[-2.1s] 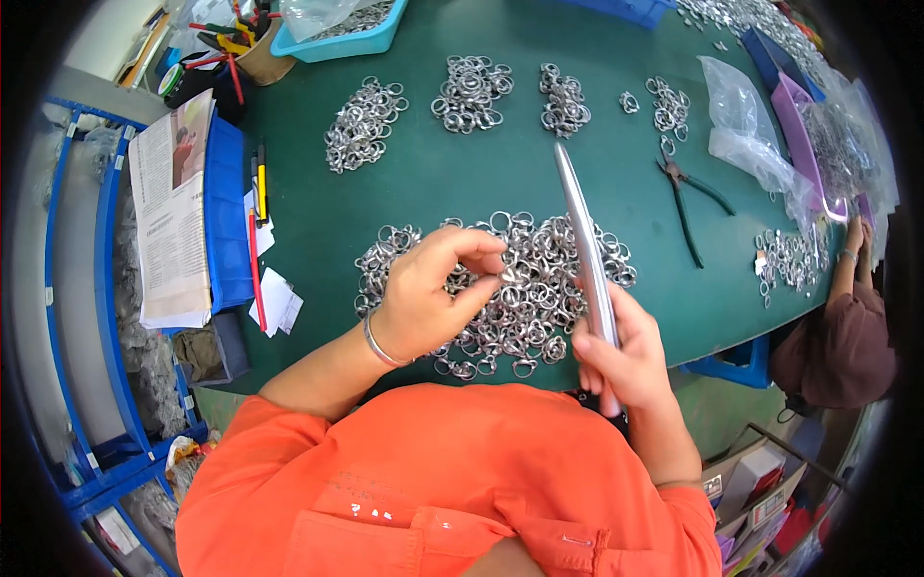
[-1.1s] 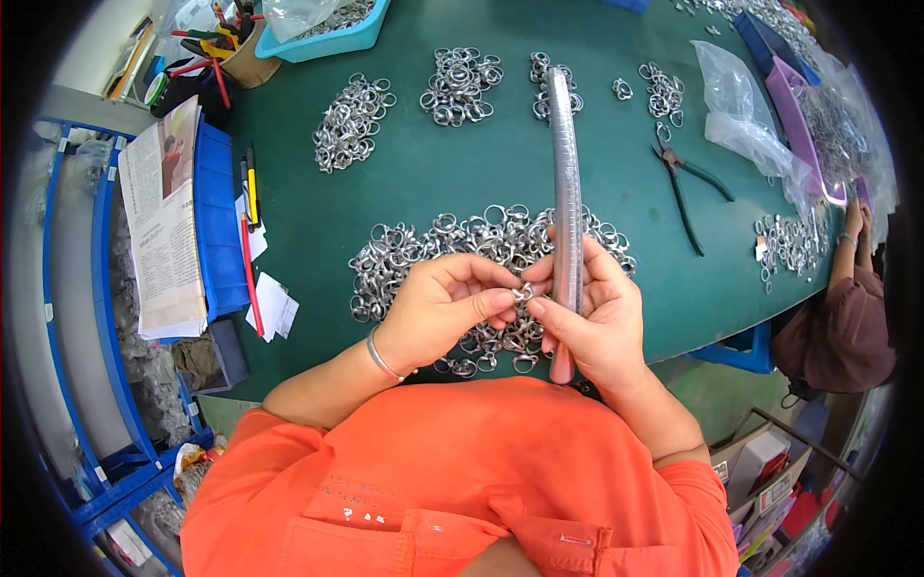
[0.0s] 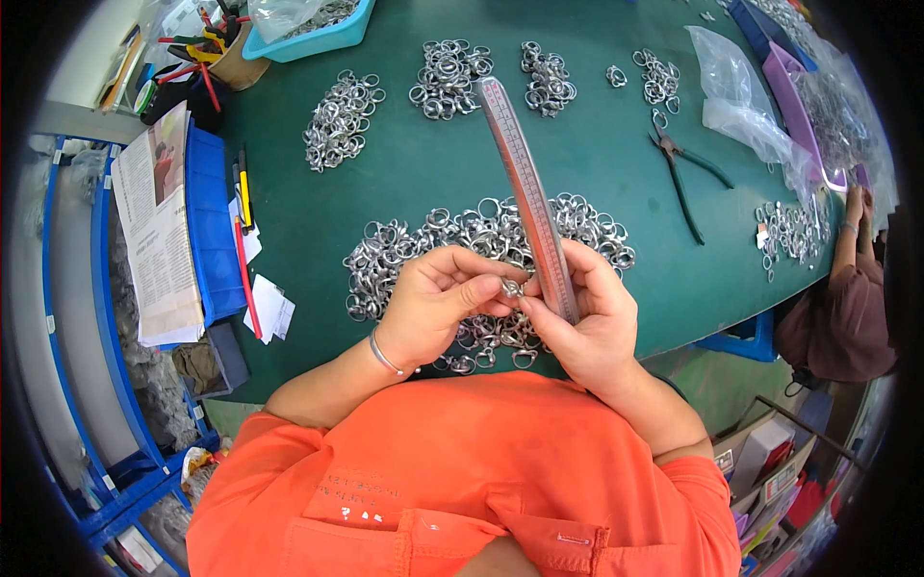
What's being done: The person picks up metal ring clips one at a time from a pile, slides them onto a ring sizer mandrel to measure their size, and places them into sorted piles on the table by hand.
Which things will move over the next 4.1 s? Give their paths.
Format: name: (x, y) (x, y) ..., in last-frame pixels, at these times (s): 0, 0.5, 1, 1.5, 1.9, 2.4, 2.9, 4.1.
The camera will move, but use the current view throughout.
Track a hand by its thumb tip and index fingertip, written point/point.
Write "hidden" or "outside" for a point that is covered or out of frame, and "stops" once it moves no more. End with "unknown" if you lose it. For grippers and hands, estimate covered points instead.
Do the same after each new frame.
tapered metal ring sizer mandrel: (537, 224) (560, 230) (498, 278) (489, 310) (533, 295) (569, 284) (562, 283) (532, 245)
silver metal ring: (511, 288) (473, 244) (433, 227) (461, 295) (347, 166) (330, 109) hidden hidden
left hand: (490, 278)/(500, 265) (451, 241)/(454, 236) (420, 235)/(426, 189) (455, 332)/(464, 278) (335, 164)/(343, 159) (324, 115)/(322, 110) (377, 239)/(368, 225) (491, 311)/(494, 298)
right hand: (526, 298)/(542, 242) (542, 305)/(552, 249) (537, 336)/(531, 275) (534, 363)/(513, 303) (562, 367)/(546, 309) (581, 352)/(573, 297) (573, 351)/(563, 299) (518, 318)/(526, 250)

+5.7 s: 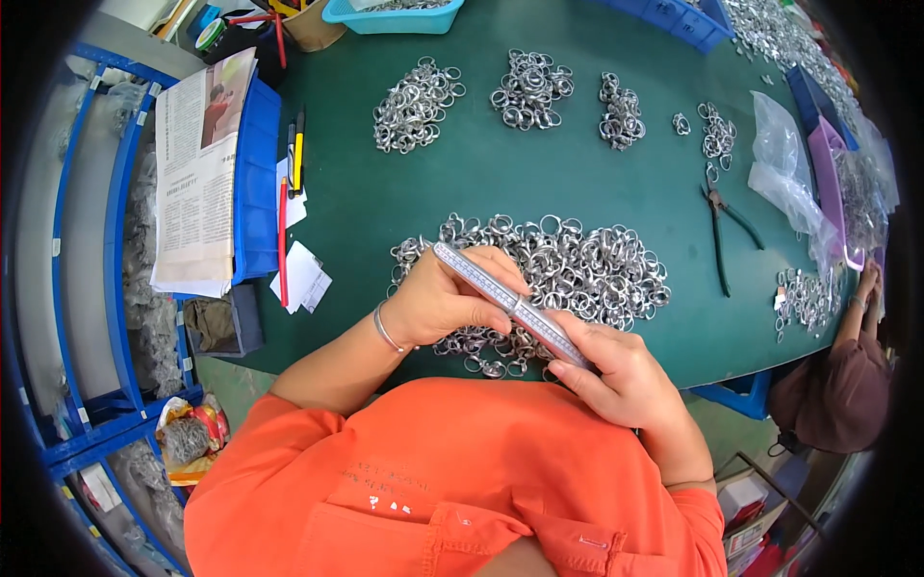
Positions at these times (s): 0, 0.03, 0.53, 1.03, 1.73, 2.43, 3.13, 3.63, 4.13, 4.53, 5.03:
tapered metal ring sizer mandrel: (517, 307) (517, 308) (544, 299) (584, 294) (551, 305) (523, 314) (536, 296) (524, 247) (515, 272) (505, 292) (502, 304)
silver metal ring: (515, 306) (516, 306) (449, 212) (469, 216) (485, 233) (520, 312) (532, 287) (389, 208) (426, 227) (419, 263) (493, 302)
left hand: (506, 330)/(521, 293) (505, 332)/(520, 294) (443, 216)/(461, 206) (440, 214)/(466, 199) (472, 239)/(488, 215) (520, 343)/(530, 303) (529, 309)/(535, 278) (373, 198)/(385, 195) (402, 226)/(419, 208) (406, 273)/(413, 240) (500, 328)/(499, 290)
right hand: (560, 367)/(552, 313) (561, 368)/(552, 314) (577, 368)/(562, 322) (595, 355)/(587, 312) (581, 370)/(573, 321) (569, 368)/(559, 312) (569, 365)/(549, 310) (568, 312)/(560, 253) (559, 322)/(542, 275) (552, 337)/(528, 288) (557, 336)/(532, 293)

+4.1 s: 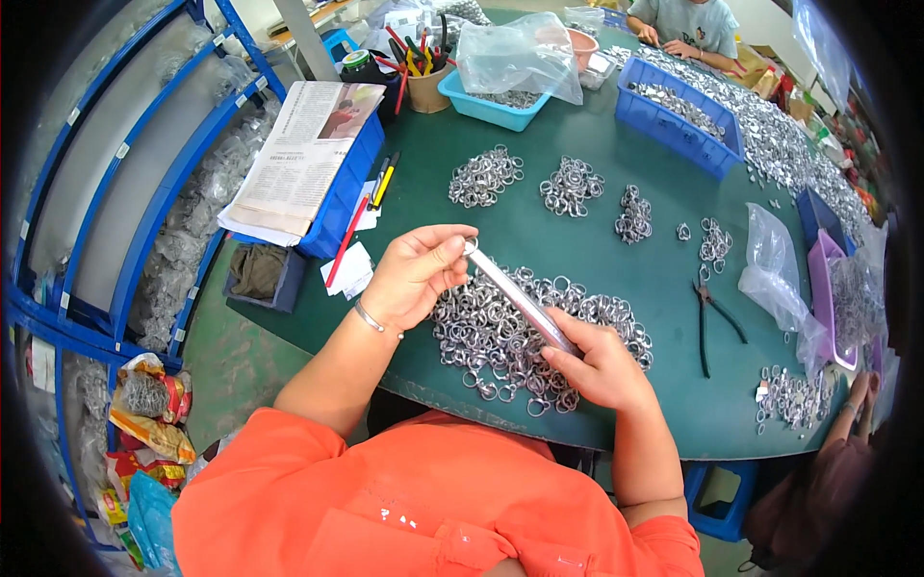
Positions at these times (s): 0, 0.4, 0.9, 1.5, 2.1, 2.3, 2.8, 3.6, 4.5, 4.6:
tapered metal ring sizer mandrel: (524, 303) (513, 316) (508, 321) (624, 258) (702, 278) (672, 273) (629, 272) (599, 275) (534, 301) (533, 299)
silver metal ring: (469, 247) (457, 269) (502, 318) hidden hidden hidden hidden hidden hidden hidden
silver metal ring: hidden hidden hidden hidden hidden (559, 284) (523, 268) (501, 239) (490, 235) (506, 258)
left hand: (454, 238)/(468, 233) (446, 271)/(457, 253) (501, 341)/(509, 308) (625, 222)/(632, 204) (582, 232)/(579, 226) (550, 282)/(550, 276) (515, 265)/(522, 253) (483, 231)/(498, 227) (475, 235)/(493, 221) (495, 265)/(510, 248)
right hand: (551, 352)/(545, 312) (542, 362)/(531, 319) (546, 361)/(534, 317) (622, 303)/(604, 266) (704, 277)/(693, 247) (673, 278)/(662, 248) (620, 290)/(612, 263) (588, 317)/(586, 283) (556, 354)/(553, 315) (554, 353)/(551, 312)

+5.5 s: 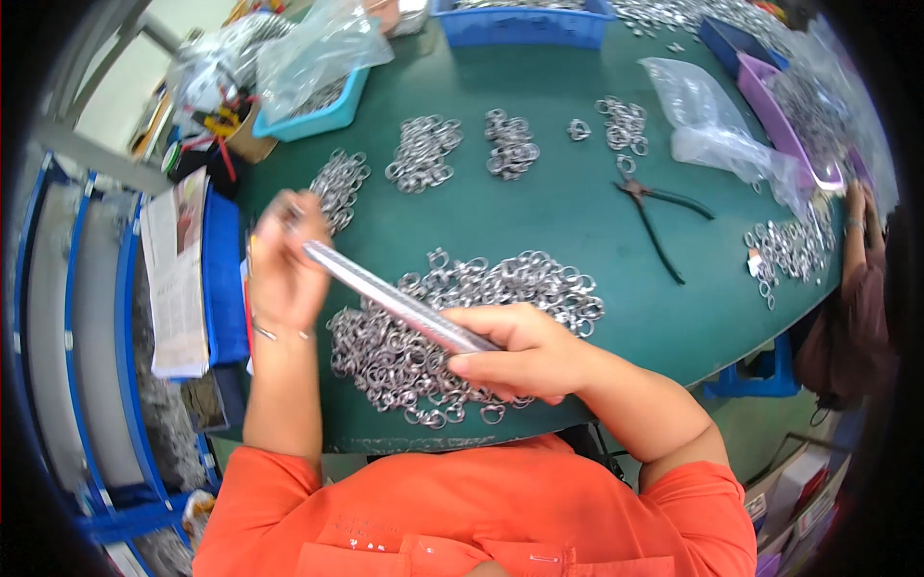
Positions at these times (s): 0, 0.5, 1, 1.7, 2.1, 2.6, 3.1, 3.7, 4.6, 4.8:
tapered metal ring sizer mandrel: (407, 309) (422, 283) (551, 210) (484, 246) (497, 235) (492, 240) (490, 239) (434, 302) (437, 287) (525, 226)
silver metal ring: hidden hidden hidden (451, 313) (465, 311) (464, 306) (464, 314) (353, 254) (308, 215) hidden
left hand: (273, 224)/(290, 207) (621, 133)/(620, 132) (507, 175)/(512, 169) (440, 312)/(431, 275) (450, 319)/(454, 298) (438, 320)/(439, 307) (445, 322)/(443, 310) (340, 264)/(353, 235) (296, 216)/(314, 203) (399, 157)/(397, 154)
right hand: (458, 366)/(424, 332) (466, 356)/(433, 299) (539, 252)/(521, 210) (467, 321)/(471, 254) (476, 315)/(480, 246) (480, 308)/(478, 256) (475, 310)/(475, 256) (472, 353)/(458, 296) (468, 347)/(452, 292) (515, 263)/(509, 222)

